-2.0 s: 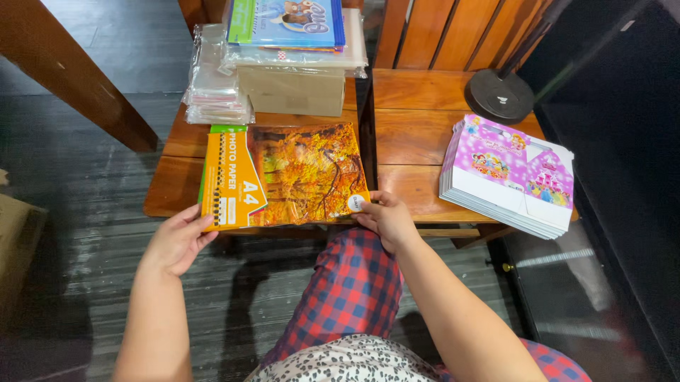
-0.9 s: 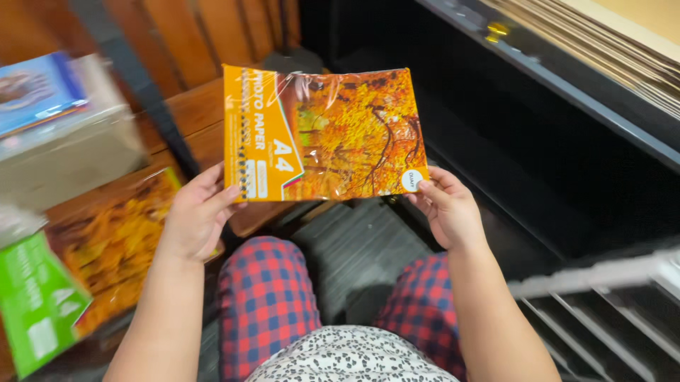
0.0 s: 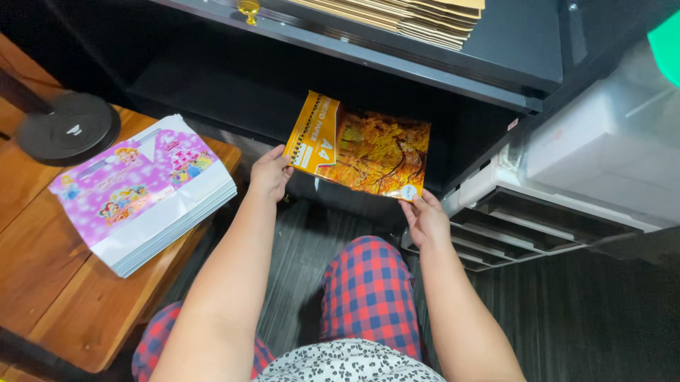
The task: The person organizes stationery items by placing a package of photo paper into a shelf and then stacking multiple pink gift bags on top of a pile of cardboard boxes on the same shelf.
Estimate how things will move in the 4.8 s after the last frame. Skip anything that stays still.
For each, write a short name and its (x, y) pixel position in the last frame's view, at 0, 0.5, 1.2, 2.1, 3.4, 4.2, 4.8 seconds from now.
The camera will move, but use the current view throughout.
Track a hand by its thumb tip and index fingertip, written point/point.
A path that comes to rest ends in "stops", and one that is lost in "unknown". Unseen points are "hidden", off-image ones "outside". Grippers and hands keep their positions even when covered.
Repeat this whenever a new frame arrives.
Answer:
orange A4 photo paper pack: (359, 147) (358, 146) (380, 137) stops
left hand: (288, 156)/(281, 147) (299, 158)/(291, 163) (325, 147)/(319, 153) (301, 173)/(298, 178) outside outside outside
right hand: (415, 193)/(418, 187) (408, 193)/(408, 194) (434, 179)/(429, 183) (396, 178)/(392, 182) outside outside outside/(27, 377)

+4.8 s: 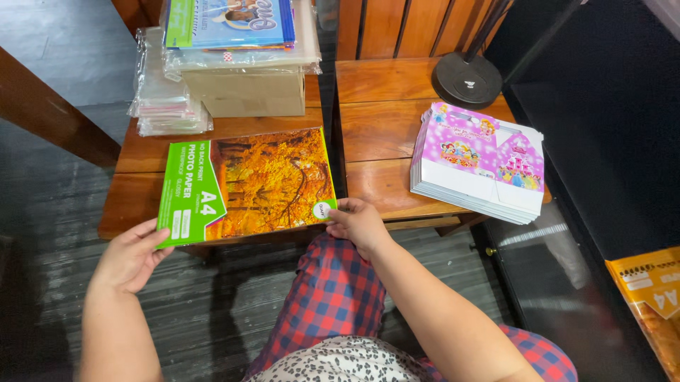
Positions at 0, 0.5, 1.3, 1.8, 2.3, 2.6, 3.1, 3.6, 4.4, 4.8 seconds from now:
green A4 photo paper pack: (249, 186) (265, 185) (642, 231) outside outside outside outside outside outside outside
left hand: (166, 233)/(170, 219) (168, 258)/(170, 231) (519, 206)/(532, 185) (654, 252)/(656, 240) (637, 256)/(630, 243) (623, 256)/(612, 248) (636, 265)/(623, 252) (629, 262)/(622, 255) (442, 172)/(443, 166) (428, 172)/(420, 156)
right hand: (328, 211)/(330, 206) (369, 222)/(366, 210) outside outside outside outside outside outside (585, 250)/(586, 249) (550, 204)/(563, 199)

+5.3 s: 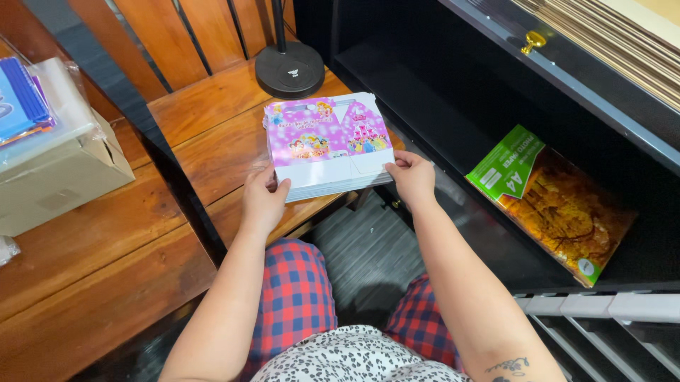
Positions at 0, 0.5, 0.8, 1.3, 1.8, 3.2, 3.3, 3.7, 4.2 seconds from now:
pink princess gift bag: (328, 141) (328, 139) (329, 140) (333, 132) (326, 124) outside outside outside outside
left hand: (291, 181)/(276, 165) (286, 173)/(275, 156) (283, 174)/(273, 156) (283, 170)/(272, 150) (266, 171)/(254, 145) outside outside outside outside
right hand: (386, 166)/(396, 154) (388, 164)/(394, 156) (391, 169)/(395, 162) (393, 165)/(398, 151) (403, 177)/(409, 157) outside outside outside outside

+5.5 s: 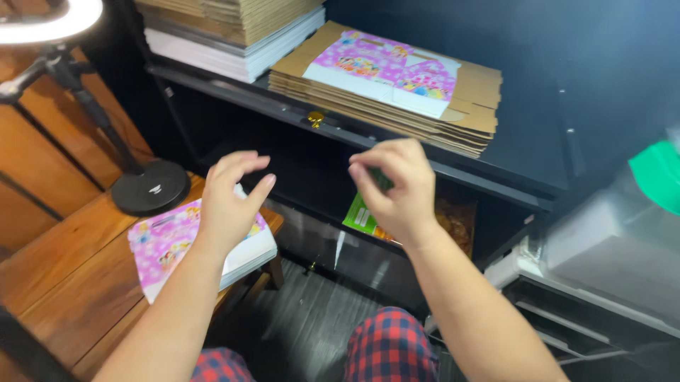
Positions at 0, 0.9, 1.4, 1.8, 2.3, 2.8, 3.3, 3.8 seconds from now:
left hand: (271, 179)/(267, 160) (151, 304)/(136, 295) (158, 297)/(148, 289) (156, 298)/(147, 290) (155, 298)/(146, 290) (149, 293)/(140, 282) (147, 294)/(139, 283) (153, 294)/(144, 281)
right hand: (353, 164)/(353, 162) (260, 252)/(267, 233) (260, 255)/(266, 239) (258, 256)/(265, 240) (259, 256)/(264, 239) (262, 250)/(266, 237) (272, 244)/(274, 235) (271, 249)/(273, 240)

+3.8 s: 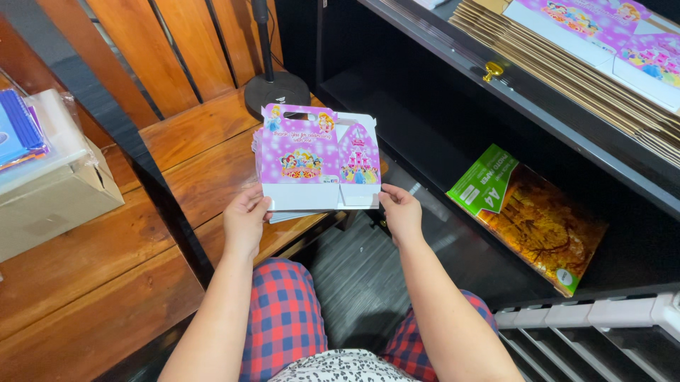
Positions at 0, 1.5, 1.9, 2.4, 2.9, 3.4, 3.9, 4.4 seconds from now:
pink princess gift bag: (320, 159) (418, 109) (593, 62) outside (624, 6) (596, 27) (592, 31) (591, 31)
left hand: (269, 199)/(263, 185) (317, 149)/(308, 121) (467, 63)/(461, 41) (579, 11)/outside (558, 1)/outside (534, 19)/outside (536, 24)/outside (539, 24)/(524, 6)
right hand: (380, 195)/(383, 187) (520, 198)/(533, 180) outside outside outside outside outside (666, 98)/outside

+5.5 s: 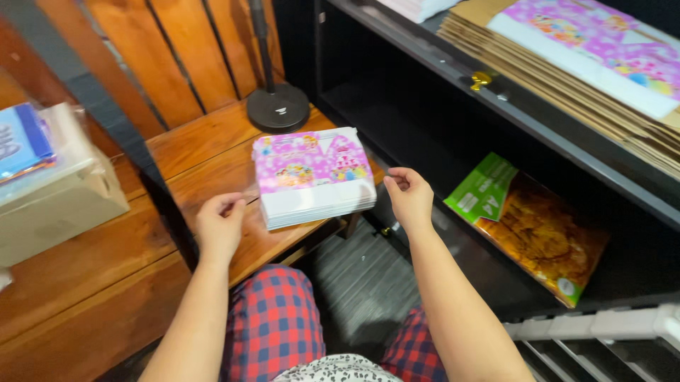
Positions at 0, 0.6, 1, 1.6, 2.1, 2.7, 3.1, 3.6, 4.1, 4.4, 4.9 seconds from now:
pink princess gift bag: (313, 172) (302, 171) (301, 170) (301, 171) (301, 168) (302, 176) (302, 174) (304, 134) (459, 69) (620, 37) outside
left hand: (244, 203)/(242, 196) (265, 209)/(258, 194) (263, 210)/(258, 193) (267, 212)/(260, 192) (265, 211)/(259, 192) (260, 209)/(258, 191) (260, 206)/(256, 191) (239, 183)/(230, 159) (337, 144)/(316, 89) (443, 102)/(430, 46) (539, 10)/outside
right hand: (387, 180)/(391, 172) (361, 196)/(373, 186) (361, 194)/(370, 183) (356, 188)/(365, 174) (355, 186)/(367, 170) (365, 202)/(371, 188) (363, 207)/(370, 188) (382, 190)/(394, 165) (536, 175)/(557, 141) (677, 157)/outside outside

